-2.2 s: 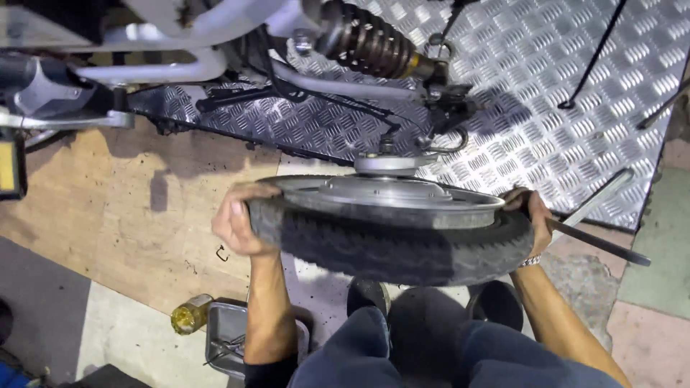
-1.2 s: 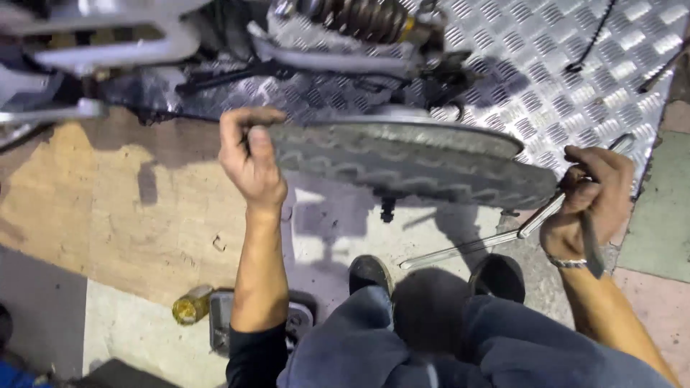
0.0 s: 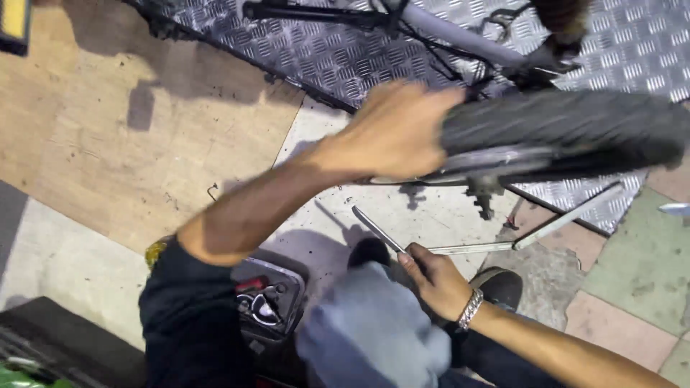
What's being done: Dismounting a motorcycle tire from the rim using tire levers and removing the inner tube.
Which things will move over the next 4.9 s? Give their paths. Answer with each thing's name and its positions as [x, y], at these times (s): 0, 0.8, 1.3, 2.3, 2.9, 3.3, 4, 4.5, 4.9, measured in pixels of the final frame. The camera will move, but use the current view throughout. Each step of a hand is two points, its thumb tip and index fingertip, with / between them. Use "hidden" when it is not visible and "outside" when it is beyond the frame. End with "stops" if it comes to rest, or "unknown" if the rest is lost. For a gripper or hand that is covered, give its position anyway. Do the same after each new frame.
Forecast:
motorcycle wheel with black tire: [517, 140] [540, 138] [495, 142] [560, 142] [545, 155] [550, 147] [540, 154] [574, 168] [564, 157]
flat steel tire lever: [390, 239] [618, 147] outside [550, 184] [610, 165] [575, 174] [498, 137] [634, 197] [606, 203]
left hand: [436, 138]/[456, 122] [464, 147]/[475, 74] [456, 129]/[470, 111] [456, 192]/[456, 144] [512, 177]/[513, 93] [518, 183]/[510, 90] [457, 226]/[443, 172] [517, 209]/[534, 170] [506, 205]/[521, 140]
right hand: [402, 258]/[413, 272] [645, 168]/[641, 147] [547, 168]/[651, 121] [564, 200]/[565, 185] [670, 205]/[689, 212] [600, 205]/[587, 203] [505, 143]/[513, 133] [666, 228]/[661, 226] [672, 236]/[644, 212]

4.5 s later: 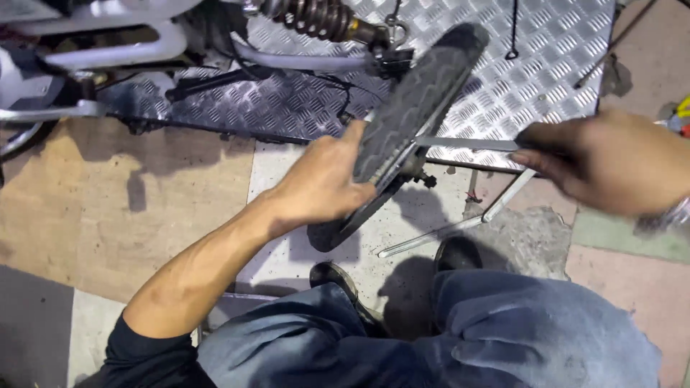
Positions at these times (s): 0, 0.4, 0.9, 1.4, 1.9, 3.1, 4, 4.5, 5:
motorcycle wheel with black tire: [399, 140] [396, 133] [396, 132] [406, 117] [404, 123] [398, 147] [411, 136] [391, 143] [367, 156]
flat steel tire lever: [491, 144] [446, 159] [432, 171] [399, 144] [385, 173] [480, 148] [471, 132] [407, 160] [355, 175]
left hand: [363, 189]/[372, 152] [360, 188]/[360, 131] [357, 199]/[350, 123] [351, 169]/[348, 103] [333, 177]/[330, 110] [342, 204]/[342, 138] [365, 168]/[344, 141] [350, 164]/[345, 155] [306, 208]/[276, 200]
right hand: [520, 163]/[527, 162] [500, 171]/[485, 156] [445, 185]/[461, 181] [406, 142]/[409, 129] [405, 187]/[416, 187] [504, 167]/[526, 184] [460, 148]/[464, 167] [404, 134]/[396, 110] [345, 115]/[347, 110]

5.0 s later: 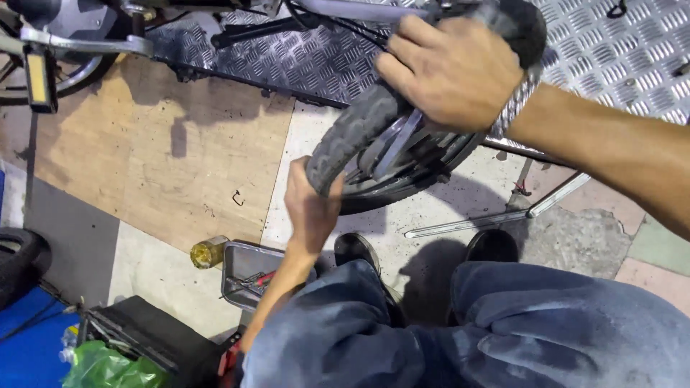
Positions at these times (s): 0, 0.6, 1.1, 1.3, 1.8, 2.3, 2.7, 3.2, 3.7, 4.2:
motorcycle wheel with black tire: [415, 124] [424, 96] [428, 101] [418, 99] [389, 101] [393, 103] stops
flat steel tire lever: [399, 142] [536, 45] [575, 42] [585, 44] [556, 111] [573, 104] [514, 189] [508, 174] [501, 157] [492, 137]
left hand: [340, 173]/[311, 160] [316, 158]/[306, 111] [508, 106]/[553, 35] [551, 106]/[585, 78] [459, 111]/[443, 118] [484, 196]/[469, 163] [481, 196]/[471, 175] [486, 199]/[478, 159] [464, 159]/[466, 154] [477, 159]/[477, 157]
right hand: [398, 72]/[402, 67] [549, 16]/outside [571, 42]/[542, 55] [554, 40]/[523, 59] [522, 115]/[508, 141] [546, 116]/[534, 141] [544, 142]/[544, 130] [479, 171]/[499, 152] [491, 178]/[497, 155] [498, 172]/[504, 146]

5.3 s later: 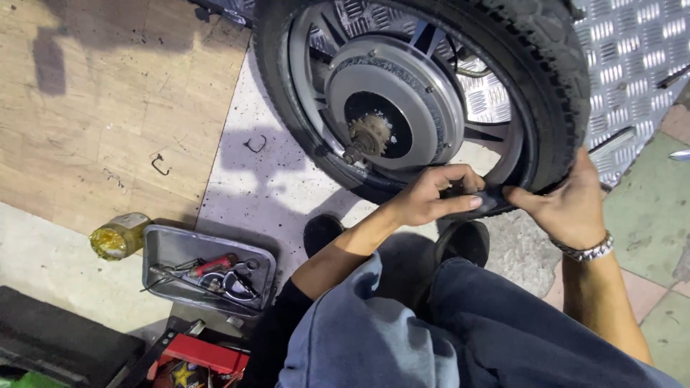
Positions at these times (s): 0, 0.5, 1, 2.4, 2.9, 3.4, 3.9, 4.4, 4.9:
motorcycle wheel with black tire: [415, 97] [411, 99] [416, 101] [391, 211] [384, 216] [398, 208] [418, 128] [432, 74] [420, 61]
left hand: [478, 201]/[465, 200] [460, 227]/[466, 192] [234, 47]/[193, 30] [243, 147]/[251, 143] [229, 173]/[222, 146] [245, 202]/[246, 188] [284, 97]/[259, 51] [314, 25]/outside [379, 72]/[340, 22]
right hand: [510, 186]/[542, 149] [497, 193]/[515, 168] [511, 177]/[517, 152] [512, 248]/[513, 207] [502, 258]/[498, 215] [500, 260]/[510, 219] [523, 179]/[565, 134] [547, 126]/[624, 58] [542, 95]/[594, 11]

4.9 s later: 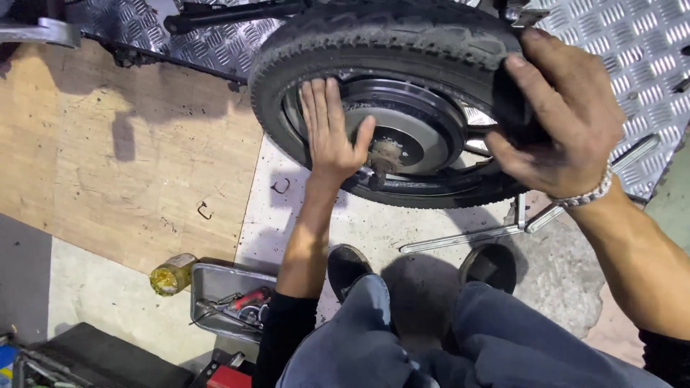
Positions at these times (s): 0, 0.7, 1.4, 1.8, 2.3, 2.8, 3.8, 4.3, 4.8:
motorcycle wheel with black tire: [394, 110] [394, 116] [402, 121] [409, 120] [405, 120] [391, 133] [380, 149] [387, 150] [396, 150]
black rubber inner tube: hidden [337, 97] [372, 256] [407, 198] [405, 216] [438, 260] [418, 196] [402, 221] [402, 212]
left hand: [372, 119]/[331, 86] [335, 121]/[326, 106] [354, 271]/[347, 282] [438, 240]/[414, 223] [404, 240]/[393, 192] [449, 289]/[435, 278] [420, 241]/[423, 235] [475, 220]/[469, 202] [475, 222]/[479, 215]
right hand: [488, 130]/[512, 61] [476, 115]/[511, 41] [490, 160]/[577, 76] [517, 165]/[574, 126] [511, 163]/[577, 124] [489, 208]/[515, 169] [480, 229]/[505, 192] stops

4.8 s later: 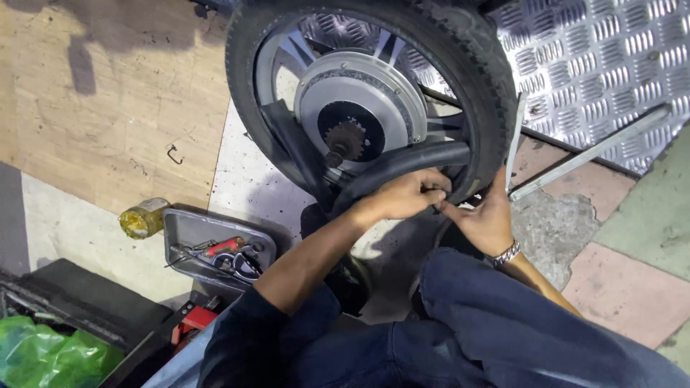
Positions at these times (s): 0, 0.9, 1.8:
black rubber inner tube: [372, 176] [369, 198] [337, 230]
left hand: [445, 191]/[452, 183] [441, 196]/[460, 191] [466, 246]/[470, 245]
right hand: [444, 201]/[479, 166] [467, 208]/[471, 168] [472, 190]/[476, 176]

